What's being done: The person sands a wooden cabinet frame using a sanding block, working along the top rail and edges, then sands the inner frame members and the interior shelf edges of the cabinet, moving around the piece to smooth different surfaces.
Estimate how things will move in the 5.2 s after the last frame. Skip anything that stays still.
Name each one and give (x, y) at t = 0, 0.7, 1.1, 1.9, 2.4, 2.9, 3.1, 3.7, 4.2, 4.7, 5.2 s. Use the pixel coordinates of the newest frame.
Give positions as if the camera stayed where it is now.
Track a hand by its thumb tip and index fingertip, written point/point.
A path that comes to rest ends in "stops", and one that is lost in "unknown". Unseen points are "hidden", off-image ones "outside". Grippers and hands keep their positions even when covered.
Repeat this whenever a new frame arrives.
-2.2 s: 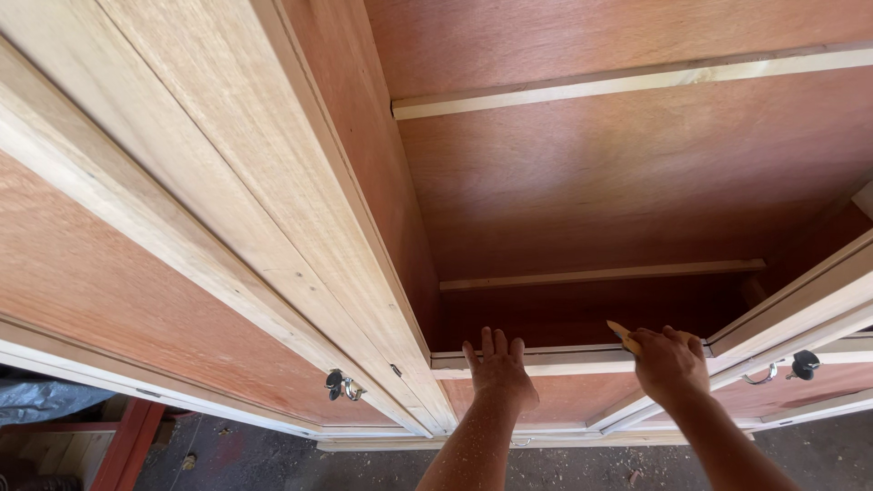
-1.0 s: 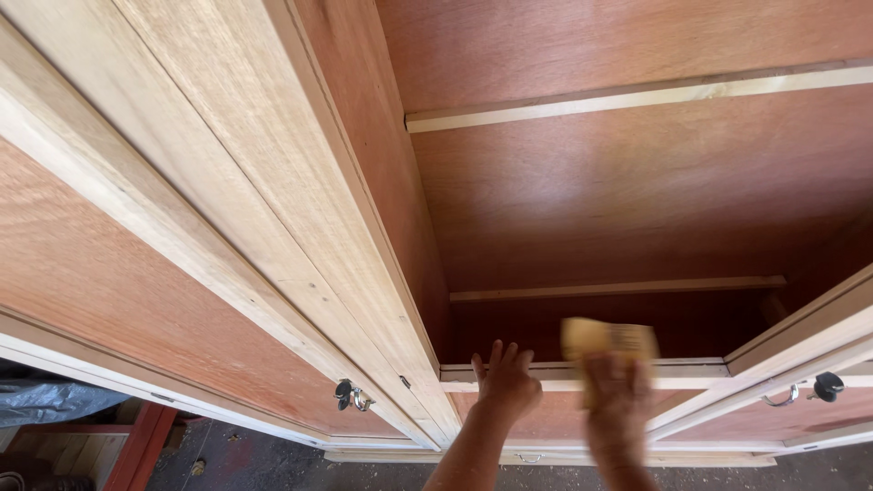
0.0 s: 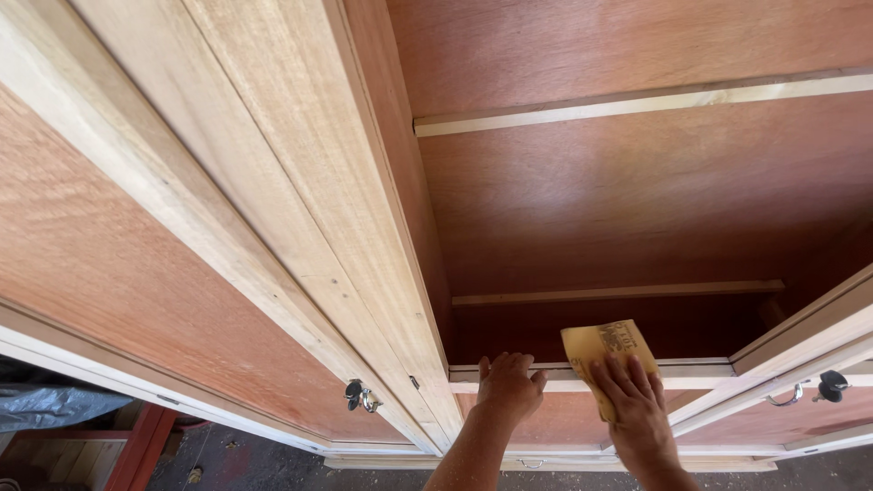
yellow-backed folded sandpaper sheet: (610, 357) (655, 357) (565, 357) (573, 353) (562, 371) (724, 309) (798, 257) outside (789, 263) (771, 275) (709, 283)
left hand: (549, 367)/(531, 351) (558, 370)/(533, 352) (533, 318)/(504, 306) (545, 323)/(522, 308) (555, 379)/(568, 327) (723, 298)/(699, 270) (828, 244)/(807, 236) outside/(859, 202) (801, 248)/(813, 256) (790, 267)/(787, 272) (727, 286)/(706, 298)
right hand: (620, 380)/(598, 347) (659, 379)/(641, 344) (576, 390)/(540, 346) (599, 384)/(545, 343) (554, 363)/(548, 363) outside outside outside outside outside outside

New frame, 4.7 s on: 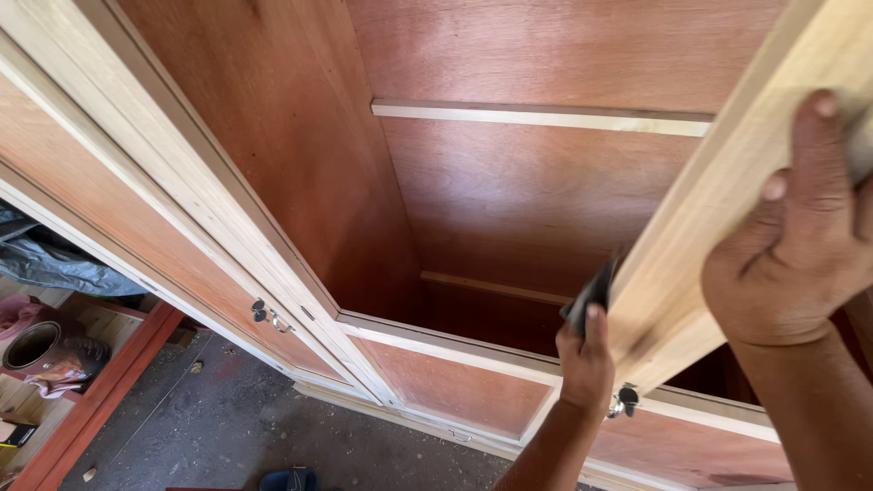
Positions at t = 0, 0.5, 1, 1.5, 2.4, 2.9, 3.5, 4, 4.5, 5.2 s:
yellow-backed folded sandpaper sheet: (591, 297) (564, 297) (563, 292) (572, 275) (622, 266) (644, 194) (666, 17) (755, 7) (697, 52) (682, 178)
left hand: (595, 292)/(615, 300) (565, 301)/(570, 312) (571, 291)/(587, 297) (588, 273)/(599, 270) (637, 276)/(613, 219) (687, 140)/(705, 130) (696, 40)/(714, 89) (743, 93)/outside (728, 84)/(712, 10) (702, 164)/(692, 78)
right hand: (802, 183)/(814, 111) (728, 175)/(684, 136) (698, 173)/(666, 142) (693, 176)/(652, 149) outside outside outside outside outside outside

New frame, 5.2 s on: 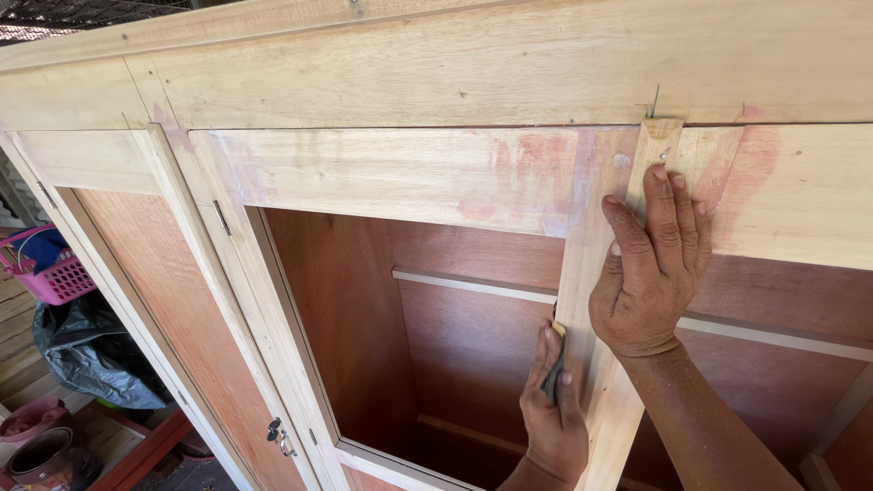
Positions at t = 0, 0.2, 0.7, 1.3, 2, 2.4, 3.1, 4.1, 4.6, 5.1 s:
yellow-backed folded sandpaper sheet: (554, 361) (565, 287) (542, 282) (535, 359) (538, 355) (523, 322) (356, 191) (392, 192) (281, 183) (256, 169)
left hand: (564, 355)/(554, 307) (571, 315)/(560, 274) (551, 292)/(569, 307) (541, 336)/(547, 342) (546, 317)/(562, 324) (510, 328)/(531, 313) (412, 194)/(387, 151) (450, 202)/(449, 163) (320, 185)/(304, 153) (304, 162)/(271, 136)
right hand: (623, 233)/(606, 200) (623, 236)/(606, 201) (622, 235)/(607, 200) (628, 233)/(611, 200) (634, 237)/(618, 201) (633, 241)/(622, 200) (631, 237)/(613, 202) (642, 235)/(639, 199) (643, 238)/(644, 192) (641, 235)/(647, 195)

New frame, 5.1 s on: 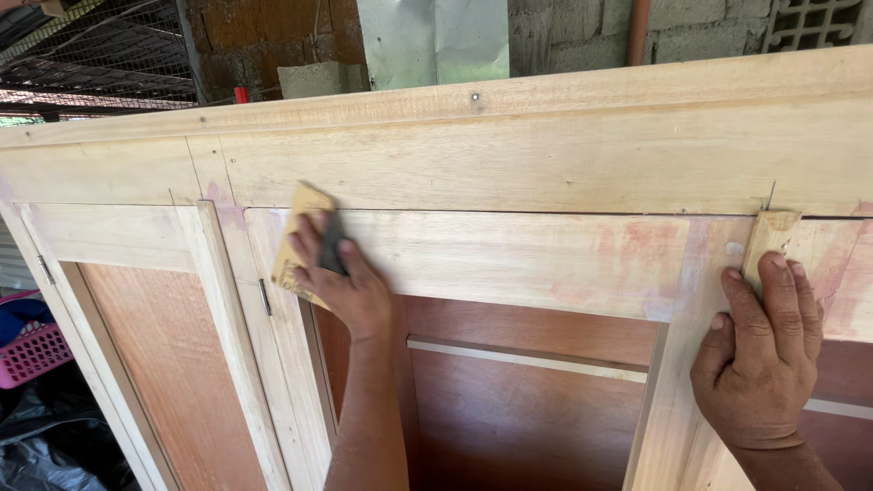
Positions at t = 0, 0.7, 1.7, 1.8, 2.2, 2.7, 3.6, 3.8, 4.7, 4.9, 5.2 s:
yellow-backed folded sandpaper sheet: (308, 245) (327, 235) (557, 99) (682, 101) (426, 105) (637, 78) (624, 91) outside (794, 71) (623, 85) (697, 68)
left hand: (357, 238)/(325, 212) (382, 212)/(366, 174) (606, 126)/(628, 55) (689, 140)/(768, 69) (501, 110)/(507, 44) (670, 110)/(766, 50) (730, 80)/(762, 33) outside outside (695, 85)/(709, 47) (756, 91)/(825, 39)
right hand: (729, 315)/(732, 275) (732, 316)/(728, 275) (722, 315)/(717, 274) (722, 315)/(717, 273) (719, 316)/(751, 270) (847, 291)/outside outside outside outside outside outside

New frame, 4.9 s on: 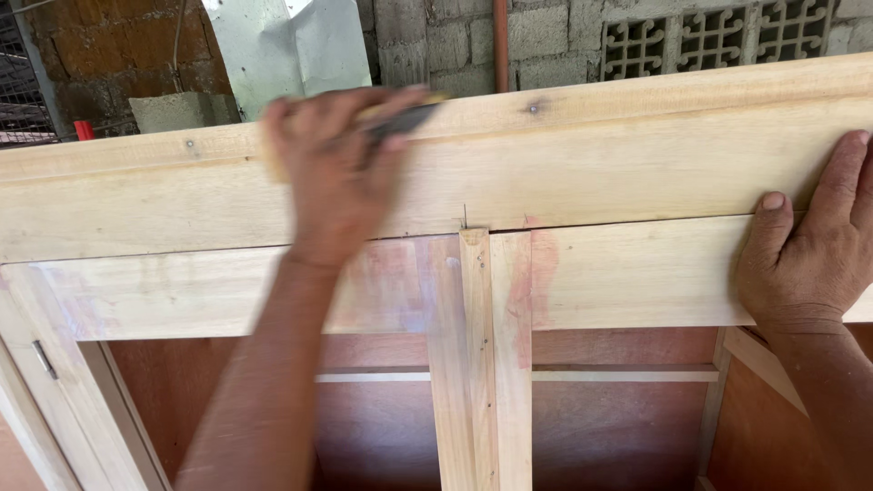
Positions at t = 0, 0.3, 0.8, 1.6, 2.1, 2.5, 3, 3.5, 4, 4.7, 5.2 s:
yellow-backed folded sandpaper sheet: (352, 130) (415, 114) (551, 108) (618, 95) outside (809, 66) (806, 74) outside outside outside (735, 78)
left hand: (411, 129)/(418, 97) (466, 132)/(498, 92) (598, 136)/(662, 77) (666, 121)/(744, 59) outside (831, 120)/outside (844, 113)/outside outside outside outside (776, 109)/outside
right hand: (773, 196)/(866, 138) (774, 195)/(864, 135) (851, 201)/outside outside outside outside outside outside outside outside outside

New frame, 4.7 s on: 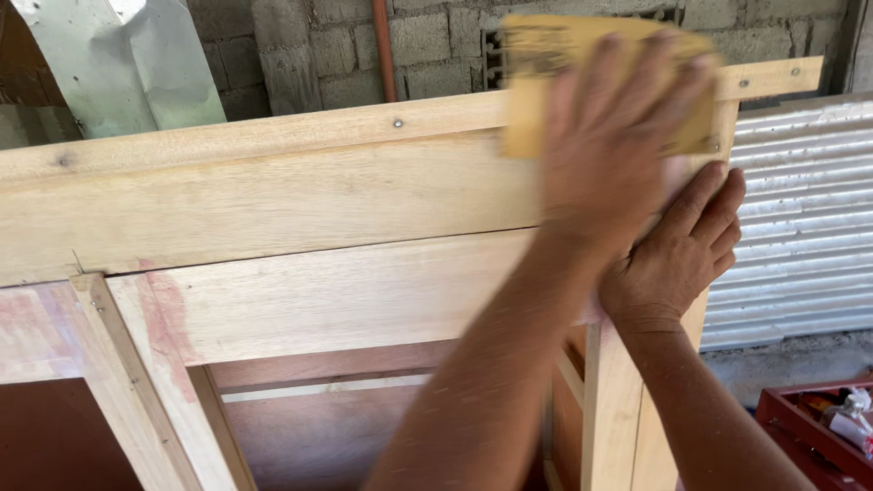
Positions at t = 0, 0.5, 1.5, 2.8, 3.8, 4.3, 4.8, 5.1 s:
yellow-backed folded sandpaper sheet: (610, 86) (352, 120) (686, 74) (715, 75) (607, 88) (541, 100) (684, 86) (723, 73)
left hand: (637, 136)/(684, 65) (414, 146)/(450, 78) (696, 135)/(754, 66) (737, 120)/(788, 87) (631, 144)/(695, 98) (580, 125)/(655, 81) (715, 131)/(777, 72) (739, 118)/(799, 61)
right hand: (610, 204)/(724, 169) (639, 202)/(710, 151) (596, 213)/(669, 146) (611, 205)/(684, 150) (608, 210)/(689, 156) (616, 204)/(701, 150) (594, 221)/(662, 168) (594, 221)/(624, 201)

